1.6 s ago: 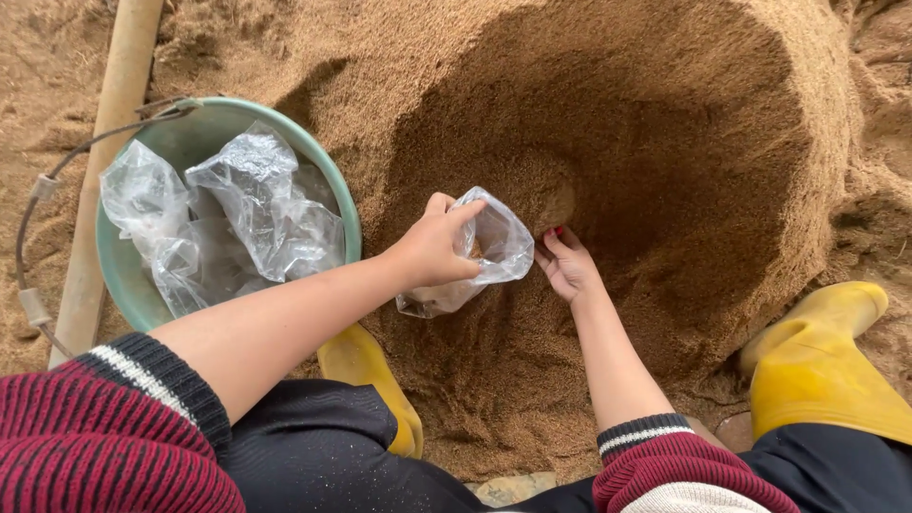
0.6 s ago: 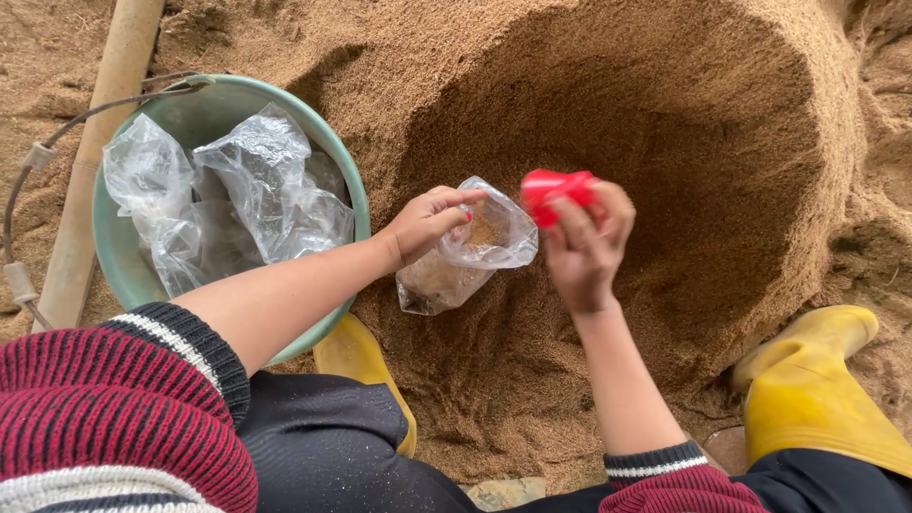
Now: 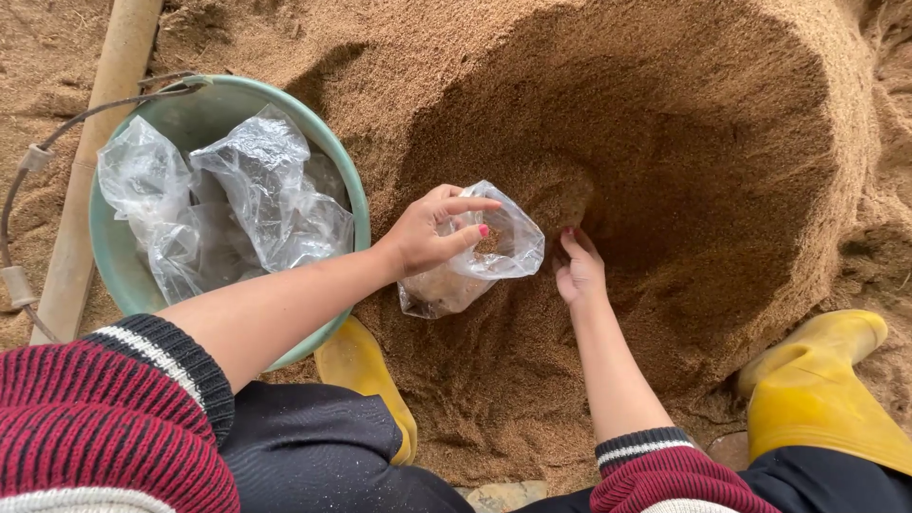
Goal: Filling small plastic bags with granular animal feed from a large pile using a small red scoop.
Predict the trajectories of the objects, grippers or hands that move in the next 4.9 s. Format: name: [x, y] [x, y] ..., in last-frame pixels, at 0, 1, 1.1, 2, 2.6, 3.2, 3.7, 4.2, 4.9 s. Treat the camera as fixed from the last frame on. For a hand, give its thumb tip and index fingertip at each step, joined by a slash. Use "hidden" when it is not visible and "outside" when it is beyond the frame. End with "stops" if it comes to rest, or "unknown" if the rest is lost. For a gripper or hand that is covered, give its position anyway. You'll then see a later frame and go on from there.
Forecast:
small red scoop: [569, 231] [512, 217] [510, 218] [570, 226] [548, 199] [621, 245] [579, 278] [557, 262] [558, 211]
left hand: [480, 228]/[494, 202] [479, 208]/[490, 190] [474, 202]/[482, 192] [480, 224]/[486, 196] [472, 227]/[486, 193] [466, 219]/[488, 186] [465, 204]/[474, 179] [465, 176]/[465, 188] [476, 208]/[450, 152]
right hand: [563, 224]/[574, 223] [504, 241]/[514, 217] [502, 239]/[511, 218] [568, 219]/[570, 217] [529, 229]/[563, 185] [600, 248]/[642, 243] [559, 269]/[590, 284] [540, 246]/[562, 255] [569, 209]/[562, 207]

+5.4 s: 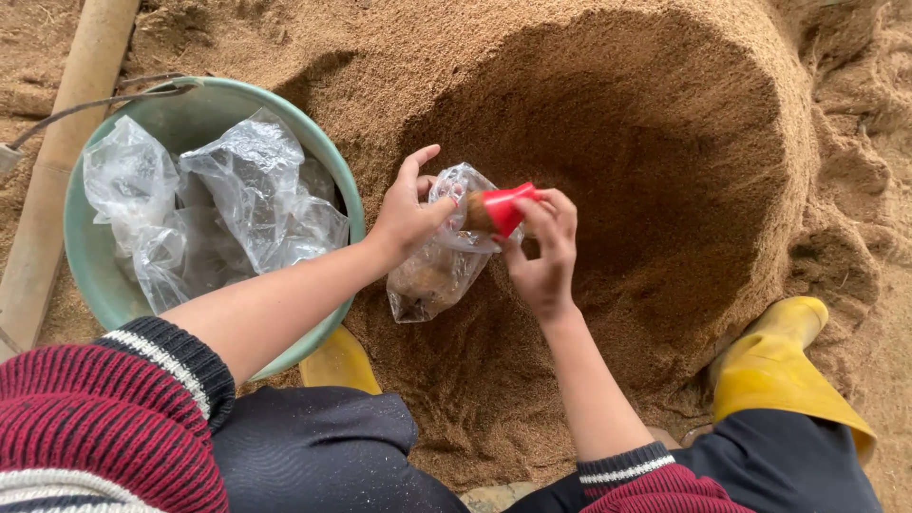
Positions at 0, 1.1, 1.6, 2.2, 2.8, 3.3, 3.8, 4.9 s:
clear plastic bag with feed: [443, 249] [454, 244] [443, 255] [448, 241] [447, 241] [441, 251] [448, 237] [428, 280]
small red scoop: [509, 208] [539, 204] [489, 204] [537, 229] [540, 188] [480, 194] [552, 235] [458, 222]
left hand: [449, 201]/[434, 150] [454, 229]/[470, 182] [450, 226]/[463, 176] [445, 212]/[453, 172] [446, 218]/[455, 175] [447, 217]/[451, 173] [425, 214]/[440, 173] [434, 244]/[439, 187]
right hand: [492, 230]/[514, 200] [553, 205]/[553, 194] [482, 226]/[495, 202] [527, 226]/[542, 227] [546, 186]/[546, 171] [477, 218]/[490, 195] [528, 236]/[553, 229] [450, 250]/[464, 214]

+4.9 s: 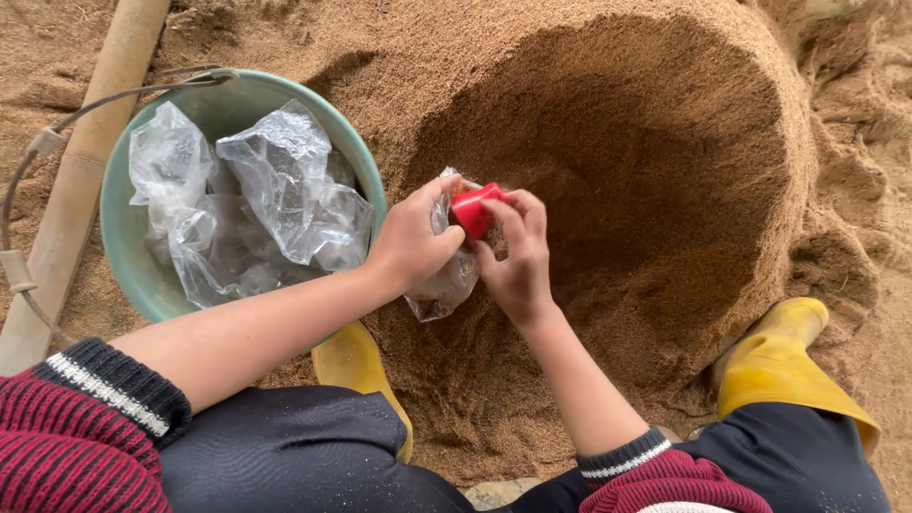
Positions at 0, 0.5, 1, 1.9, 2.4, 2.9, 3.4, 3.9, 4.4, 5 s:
clear plastic bag with feed: [447, 264] [446, 256] [460, 244] [451, 262] [453, 258] [455, 257] [454, 258] [457, 258] [460, 261] [463, 265]
small red scoop: [476, 209] [508, 213] [530, 249] [509, 199] [566, 231] hidden hidden hidden hidden hidden
left hand: [454, 228]/[459, 175] [423, 235]/[437, 182] [440, 226]/[455, 173] [449, 232]/[451, 178] [446, 230]/[450, 176] [447, 236]/[451, 185] [447, 233]/[452, 177] [447, 236]/[453, 184] [442, 246]/[465, 194] [439, 249]/[469, 233]
right hand: [467, 237]/[483, 201] [487, 232]/[521, 210] [524, 242]/[540, 252] [494, 223]/[524, 183] [556, 241]/[587, 220] [522, 216]/[511, 216] [501, 256]/[501, 266] [511, 252]/[503, 248] [500, 259]/[508, 252] [501, 256]/[502, 230]

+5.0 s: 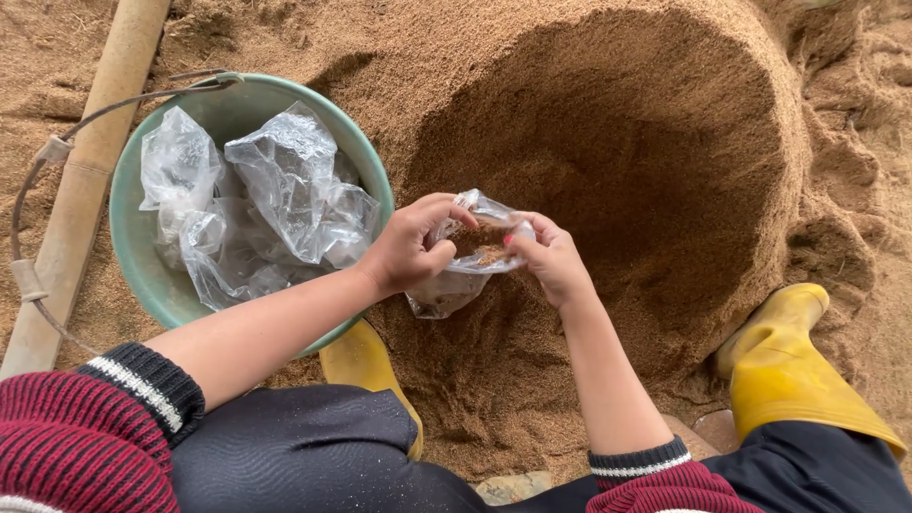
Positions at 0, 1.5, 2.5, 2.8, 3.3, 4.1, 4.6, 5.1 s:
clear plastic bag with feed: [467, 256] [479, 233] [468, 239] [464, 241] [468, 226] [475, 224] [467, 237] [466, 229]
small red scoop: hidden [511, 253] [534, 202] [510, 203] [540, 255] [547, 216] [529, 195] [567, 184]
left hand: [444, 241]/[473, 223] [443, 220]/[464, 171] [446, 218]/[457, 165] [447, 219]/[458, 167] [443, 213]/[442, 158] [453, 220]/[455, 162] [449, 223]/[456, 166] [442, 210]/[440, 155]
right hand: [504, 247]/[504, 222] [504, 259]/[520, 259] [544, 202]/[547, 178] [534, 211]/[518, 211] [536, 271]/[547, 252] [532, 226]/[546, 211] [530, 203]/[539, 176] [575, 203]/[586, 178]

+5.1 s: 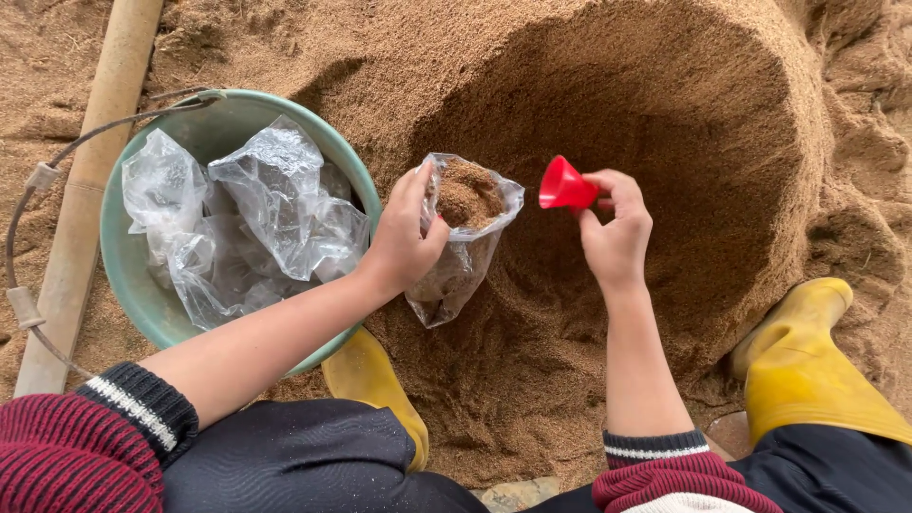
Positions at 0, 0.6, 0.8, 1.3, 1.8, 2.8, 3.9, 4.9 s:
small red scoop: [566, 187] [529, 244] [520, 230] [544, 205] [545, 201] [502, 291] [502, 247] [550, 187]
left hand: [435, 220]/[431, 163] [438, 222]/[434, 162] [437, 225]/[435, 166] [441, 227]/[441, 166] [440, 238]/[451, 177] [429, 214]/[422, 158] [422, 209]/[417, 153] [433, 221]/[448, 176]
right hand: [576, 206]/[585, 180] [525, 258]/[541, 246] [507, 242]/[516, 239] [527, 212]/[544, 197] [538, 195]/[549, 177] [506, 305]/[511, 291] [493, 253]/[507, 246] [549, 184]/[556, 172]

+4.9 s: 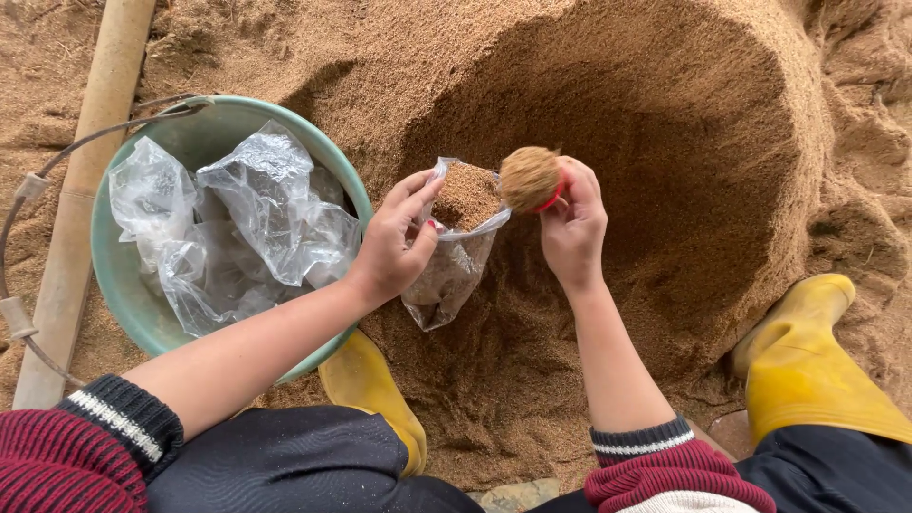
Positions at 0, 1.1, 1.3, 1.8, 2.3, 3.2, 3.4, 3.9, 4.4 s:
clear plastic bag with feed: [456, 242] [460, 257] [460, 258] [458, 260] [465, 267] [458, 275] [462, 274] [458, 247] [467, 259]
small red scoop: [544, 188] [521, 278] [521, 278] [521, 278] [521, 278] hidden hidden [534, 273] [512, 323]
left hand: [427, 223]/[441, 178] [430, 254]/[466, 216] [431, 259]/[466, 223] [431, 262]/[468, 221] [430, 263]/[464, 216] [434, 243]/[459, 220] [430, 234]/[455, 210] [411, 210]/[446, 199] [419, 224]/[450, 235]
right hand: [543, 185]/[550, 172] [502, 195]/[503, 184] [501, 183]/[502, 186] [507, 200]/[524, 165] [516, 255]/[511, 229] [497, 275]/[490, 247] [511, 273]/[510, 246] [545, 275]/[551, 251] [523, 317]/[523, 318]

